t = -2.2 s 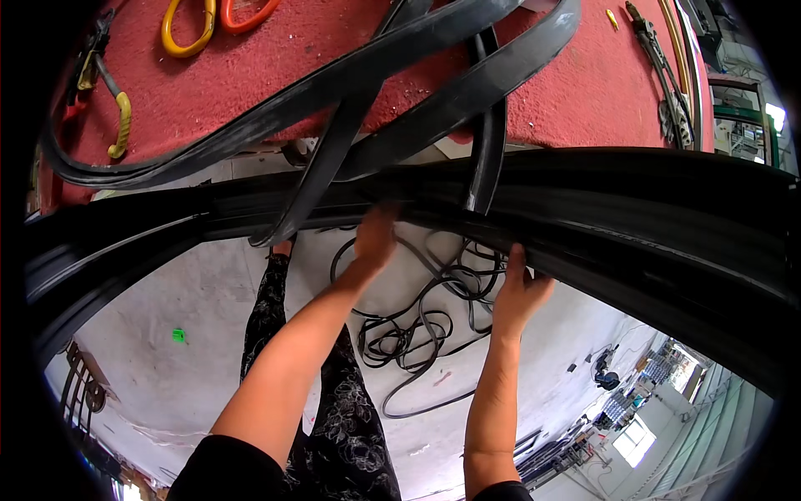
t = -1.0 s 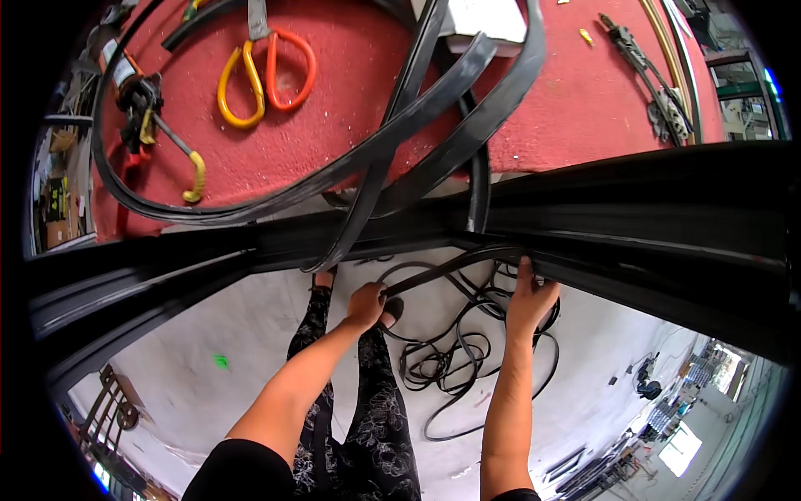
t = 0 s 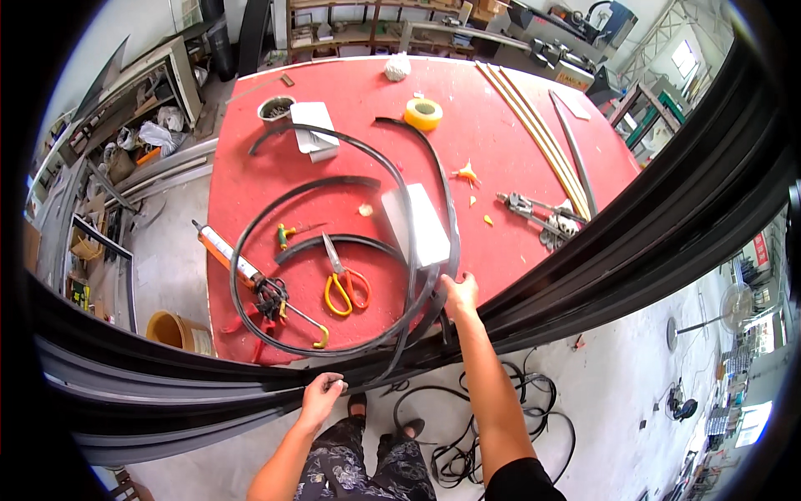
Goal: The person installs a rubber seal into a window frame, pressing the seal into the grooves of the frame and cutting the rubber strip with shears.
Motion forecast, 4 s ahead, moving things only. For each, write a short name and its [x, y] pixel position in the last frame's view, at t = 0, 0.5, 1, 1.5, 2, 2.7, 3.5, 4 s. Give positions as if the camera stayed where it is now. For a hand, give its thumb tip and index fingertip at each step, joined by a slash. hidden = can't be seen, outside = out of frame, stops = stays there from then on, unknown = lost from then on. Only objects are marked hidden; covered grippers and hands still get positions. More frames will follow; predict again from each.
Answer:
long black rubber seal strip: [453, 238] [480, 236] [394, 308] [351, 344] [337, 338] [165, 421] [273, 415] [272, 412]
left hand: [341, 383]/[342, 377] [346, 307]/[370, 304] [393, 252]/[407, 252] [310, 342]/[309, 274] [275, 391]/[233, 310] unknown
right hand: [442, 275]/[466, 273] [473, 299]/[486, 276] [446, 414]/[452, 400] [427, 416]/[441, 390] [363, 372]/[348, 352] [284, 409]/[275, 392] [221, 471]/[210, 465] [323, 462]/[176, 359]

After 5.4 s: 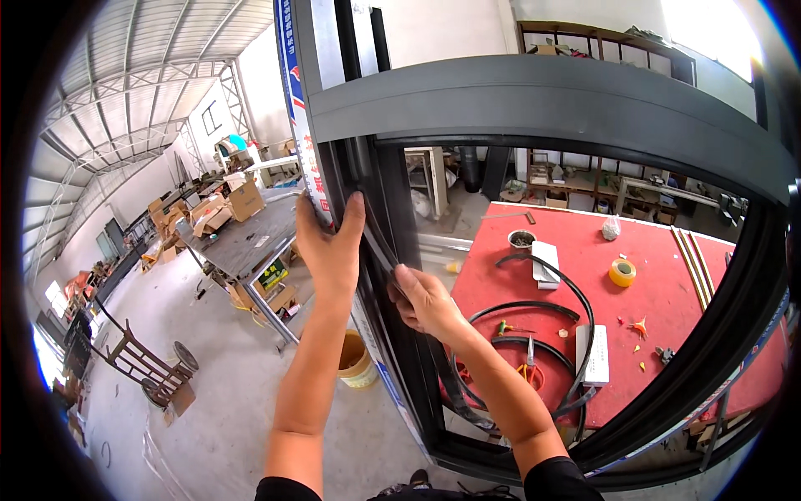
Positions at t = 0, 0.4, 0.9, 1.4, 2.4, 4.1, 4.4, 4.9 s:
long black rubber seal strip: [419, 319] [415, 311] [429, 311] [418, 309] [404, 290] [390, 359] stops
left hand: [355, 194]/[336, 195] [359, 195]/[337, 194] [358, 200]/[332, 192] [354, 203]/[318, 191] [346, 187]/[311, 179] [324, 210]/[289, 216] [332, 221]/[296, 228] [340, 249]/[308, 258]
right hand: [402, 265]/[398, 297] [405, 264]/[400, 298] [411, 261]/[405, 299] [405, 265]/[400, 301] [379, 233]/[380, 259] [413, 398]/[414, 385] [420, 404]/[419, 394] [419, 400]/[419, 394]

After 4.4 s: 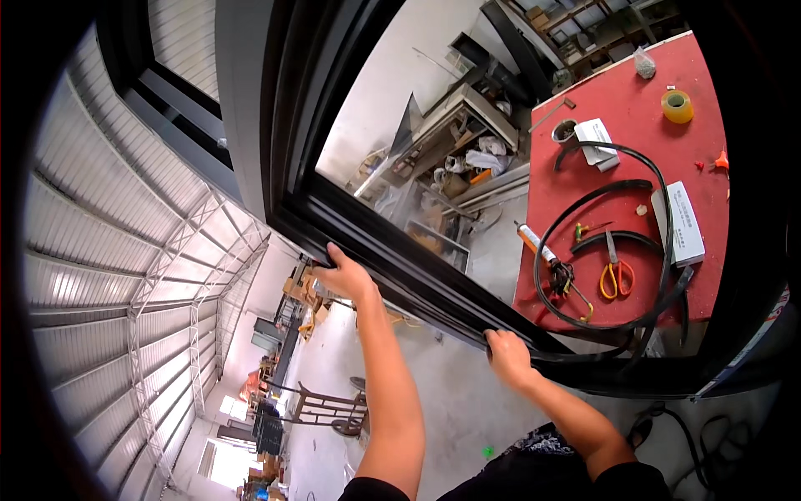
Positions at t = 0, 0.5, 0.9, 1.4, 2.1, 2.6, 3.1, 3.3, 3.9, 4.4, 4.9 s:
long black rubber seal strip: [438, 319] [440, 317] [443, 316] [443, 319] [462, 328] [466, 333] [463, 335] [470, 336] [471, 339] stops
left hand: [329, 244]/[320, 259] [345, 257]/[337, 272] [358, 263]/[348, 279] [373, 275]/[362, 287] [396, 290]/[381, 299] [414, 305]/[399, 310] [424, 310]/[410, 319] [434, 314]/[419, 322] [444, 321]/[429, 329] [460, 328]/[442, 336] [469, 336]/[448, 339]
right hand: [492, 346]/[489, 336] [492, 342]/[490, 336] [495, 341]/[494, 336] [492, 340]/[491, 338] [521, 362]/[520, 358] [521, 365]/[522, 362] [519, 365]/[519, 362] [520, 367]/[521, 362] [518, 373]/[523, 360] [517, 367]/[522, 357] [514, 364]/[518, 351]

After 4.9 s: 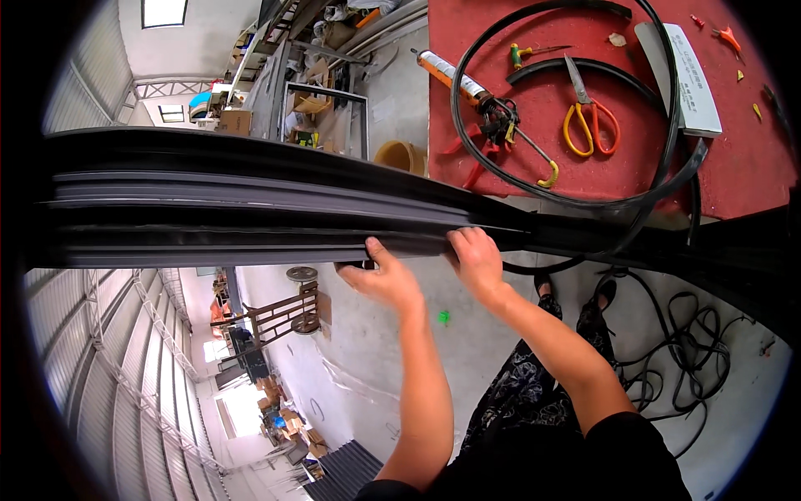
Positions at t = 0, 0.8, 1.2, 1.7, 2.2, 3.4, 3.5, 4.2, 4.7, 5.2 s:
long black rubber seal strip: [382, 243] [384, 243] [394, 245] [388, 239] [391, 239] [398, 240] [395, 243] [392, 242] [388, 243] [379, 241]
left hand: [371, 238]/[343, 249] [399, 240]/[368, 241] [417, 243]/[386, 233] [422, 242]/[395, 227] stops
right hand: [450, 255]/[452, 237] [454, 252]/[462, 240] [443, 243]/[425, 246] [439, 239]/[422, 237] [454, 243]/[445, 259] [457, 242]/[453, 250] [459, 241]/[456, 246] [440, 240]/[422, 240] [433, 239]/[421, 238] [419, 241]/[407, 240]

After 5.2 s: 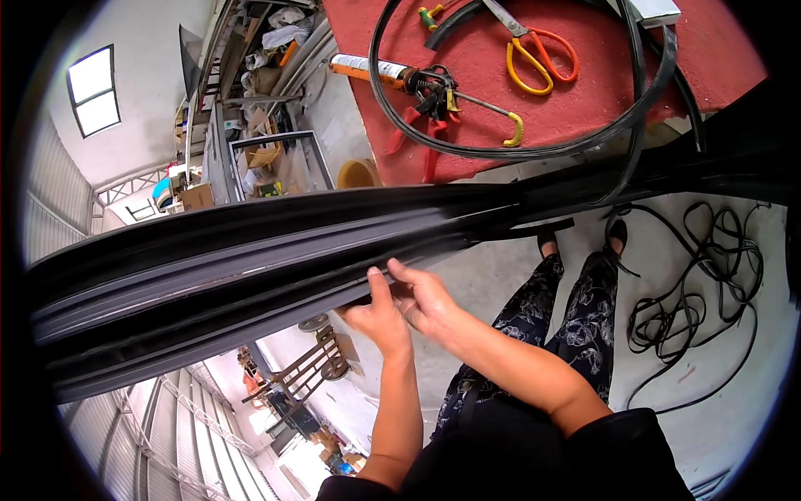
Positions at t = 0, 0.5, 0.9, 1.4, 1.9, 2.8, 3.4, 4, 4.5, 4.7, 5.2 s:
long black rubber seal strip: [348, 278] [357, 275] [367, 269] [367, 276] [370, 273] [367, 276] [384, 273] stops
left hand: [373, 270]/[340, 269] [413, 267]/[378, 258] [433, 251]/[409, 243] [431, 251]/[412, 245] [422, 255]/[398, 251] [427, 252]/[400, 255] [464, 244]/[442, 241] [463, 241]/[455, 237] [456, 246]/[444, 241] [454, 245]/[442, 242] [479, 239]/[465, 235]
right hand: [392, 262]/[381, 265] [429, 248]/[415, 250] [439, 244]/[425, 249] [447, 241]/[432, 243] [448, 241]/[429, 241] [433, 250]/[422, 260] [470, 240]/[459, 239] [468, 239]/[456, 241] [462, 241]/[453, 243] [463, 240]/[452, 243] [489, 232]/[479, 235]

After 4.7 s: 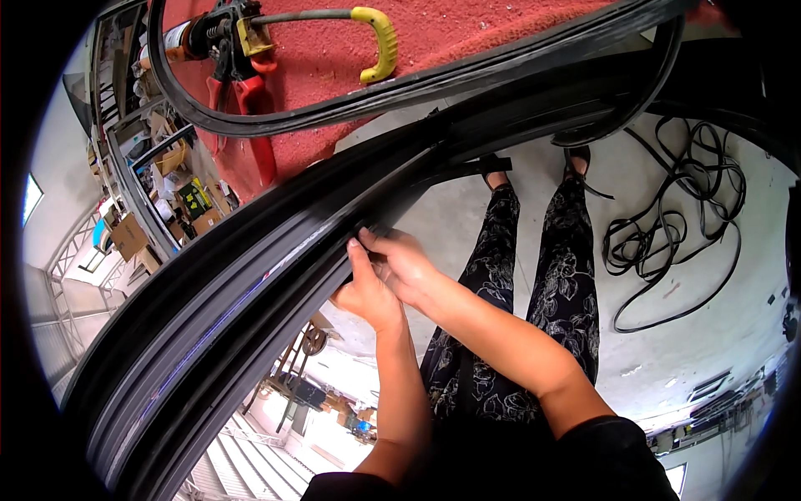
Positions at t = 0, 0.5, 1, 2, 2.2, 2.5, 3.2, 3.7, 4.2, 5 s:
long black rubber seal strip: [280, 313] [284, 302] [287, 292] [297, 292] [294, 286] [297, 279] [303, 248] [282, 218] [372, 193] [401, 205]
left hand: [350, 246]/[335, 241] [391, 216]/[372, 212] [396, 204]/[383, 198] [408, 199]/[395, 193] [411, 193]/[399, 188] [413, 192]/[400, 188] [447, 172]/[450, 164] [435, 159]/[450, 147] [434, 155]/[448, 136] [465, 181]/[485, 165]
right hand: [363, 231]/[353, 234] [407, 194]/[394, 201] [404, 193]/[390, 204] [422, 192]/[417, 186] [441, 168]/[438, 172] [430, 166]/[433, 170] [449, 175]/[446, 170] [499, 203]/[493, 199] [485, 190]/[481, 186] [500, 189]/[494, 185]

